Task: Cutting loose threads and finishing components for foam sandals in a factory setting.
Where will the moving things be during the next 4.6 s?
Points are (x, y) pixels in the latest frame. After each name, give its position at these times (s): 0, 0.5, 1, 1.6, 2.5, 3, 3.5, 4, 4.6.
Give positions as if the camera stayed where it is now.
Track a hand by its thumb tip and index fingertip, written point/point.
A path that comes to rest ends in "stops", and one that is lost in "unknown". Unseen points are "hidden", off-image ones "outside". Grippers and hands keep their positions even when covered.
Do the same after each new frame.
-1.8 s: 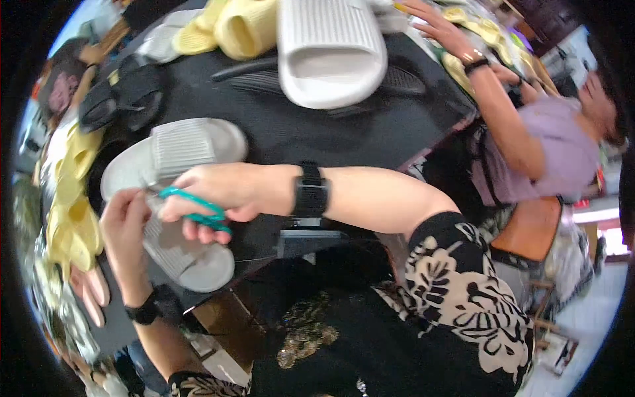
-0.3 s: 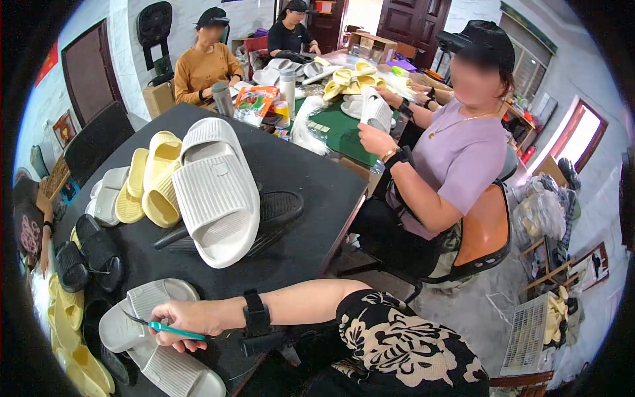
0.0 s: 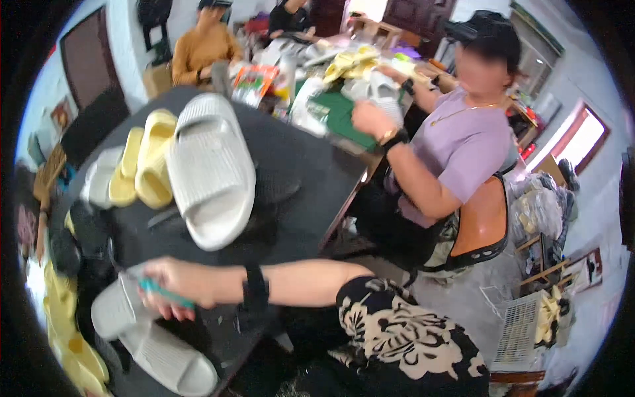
teal-handled scissors: (151, 286) (122, 259) (110, 256) (107, 257) (107, 252) (112, 243) (104, 255) (108, 259) (112, 261)
left hand: outside (233, 393)/(158, 346) (223, 343)/(188, 315) (226, 306)/(195, 305) (236, 308)/(214, 319) (244, 309)/(223, 313) (222, 318)/(198, 312) (178, 301)/(173, 278) (173, 276)/(173, 270)
right hand: (146, 302)/(145, 296) (110, 264)/(115, 265) (104, 271)/(105, 244) (105, 265)/(103, 237) (109, 260)/(107, 230) (112, 253)/(112, 222) (113, 261)/(108, 234) (117, 298)/(102, 277) (116, 299)/(102, 280)

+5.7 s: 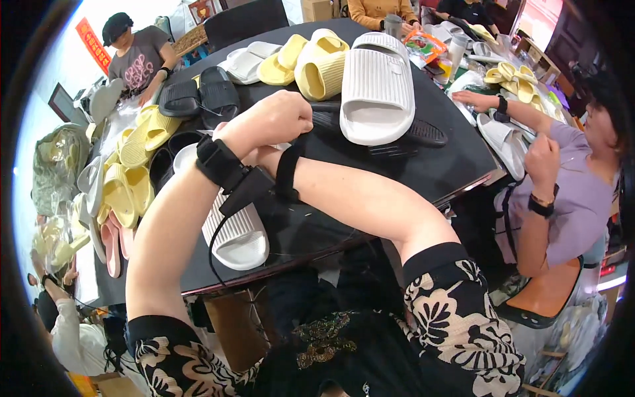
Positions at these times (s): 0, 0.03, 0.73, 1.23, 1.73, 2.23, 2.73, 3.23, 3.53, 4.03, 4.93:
teal-handled scissors: hidden hidden hidden hidden (247, 137) (258, 141) hidden hidden hidden (276, 136) (276, 136)
left hand: (305, 123)/(302, 120) (306, 125)/(304, 121) (309, 157)/(302, 150) (310, 138)/(309, 127) (331, 144)/(327, 135) (342, 142)/(337, 136) (343, 136)/(342, 127) (321, 141)/(317, 132) (312, 184)/(307, 188) (281, 146)/(298, 152) (289, 189)/(297, 197)
right hand: (213, 150)/(206, 131) (212, 149)/(206, 131) (222, 167)/(214, 147) (220, 149)/(210, 131) (221, 155)/(208, 138) (246, 167)/(229, 151) (248, 163)/(232, 150) (229, 189)/(212, 176) (216, 221)/(200, 216) (333, 338)/(322, 263) (562, 155)/(520, 196)

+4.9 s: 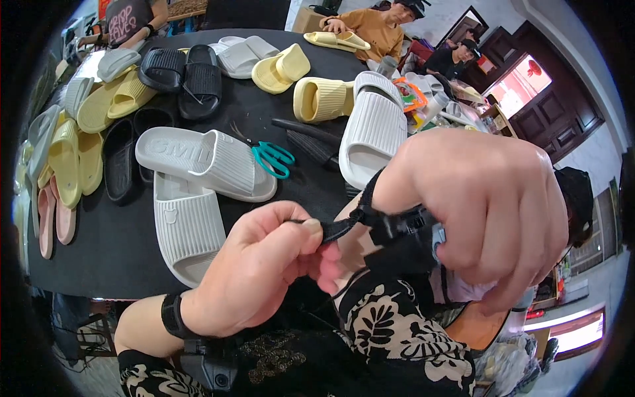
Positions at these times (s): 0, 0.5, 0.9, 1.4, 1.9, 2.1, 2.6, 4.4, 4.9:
left hand: (310, 227)/(318, 238) (303, 187)/(313, 199) (306, 174)/(316, 175) (273, 150)/(287, 165) (294, 161)/(295, 153) (279, 169)/(282, 157) (296, 176)/(297, 168) (258, 134)/(265, 130) (262, 136)/(270, 133)
right hand: (548, 256)/(520, 273) (521, 277)/(500, 286) (526, 263)/(518, 281) (449, 117)/(449, 120) (451, 115)/(457, 109) (419, 99)/(416, 84) (436, 88)/(431, 73) (348, 36)/(333, 14) (331, 16)/outside

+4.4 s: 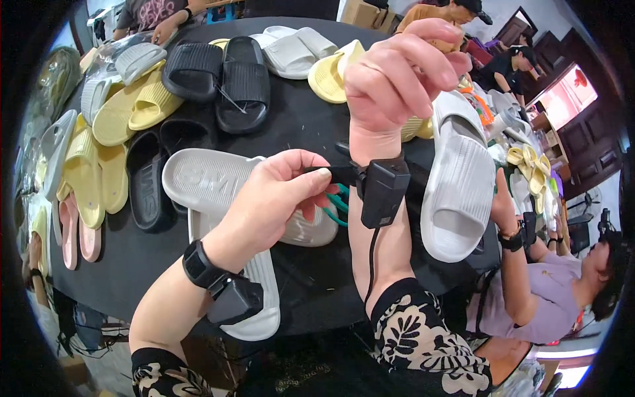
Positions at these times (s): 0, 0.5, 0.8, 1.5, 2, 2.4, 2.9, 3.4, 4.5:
left hand: (323, 176)/(331, 168) (330, 186)/(338, 175) (341, 201)/(355, 187) (336, 179)/(340, 172) (352, 175)/(359, 173) (359, 181)/(367, 178) (355, 192)/(376, 178) (115, 48)/(123, 35) unknown
right hand: (470, 70)/(462, 35) (446, 31)/outside (487, 53)/(489, 24) (513, 41)/(521, 26) (503, 61)/(497, 35) (516, 104)/(505, 75) (511, 9)/outside (196, 113)/(187, 114) (154, 262)/(158, 254)

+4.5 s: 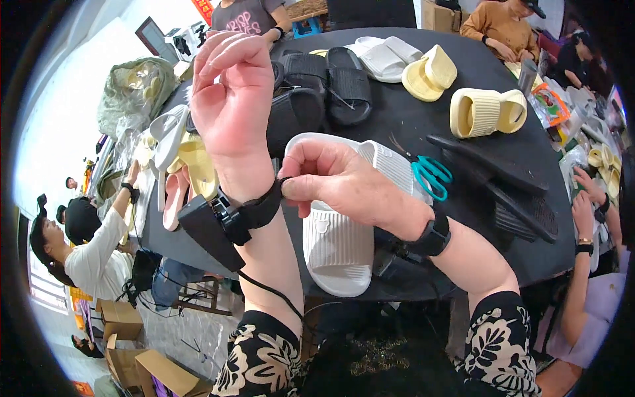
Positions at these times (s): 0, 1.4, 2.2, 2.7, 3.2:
left hand: (204, 54)/(198, 66) (244, 46)/(249, 48) (258, 37)/(254, 52) (252, 40)/(252, 52) (272, 38)/(266, 46)
right hand: (285, 189)/(289, 185) (309, 227)/(317, 211) (319, 185)/(313, 175) (315, 203)/(307, 196) (315, 189)/(313, 172)

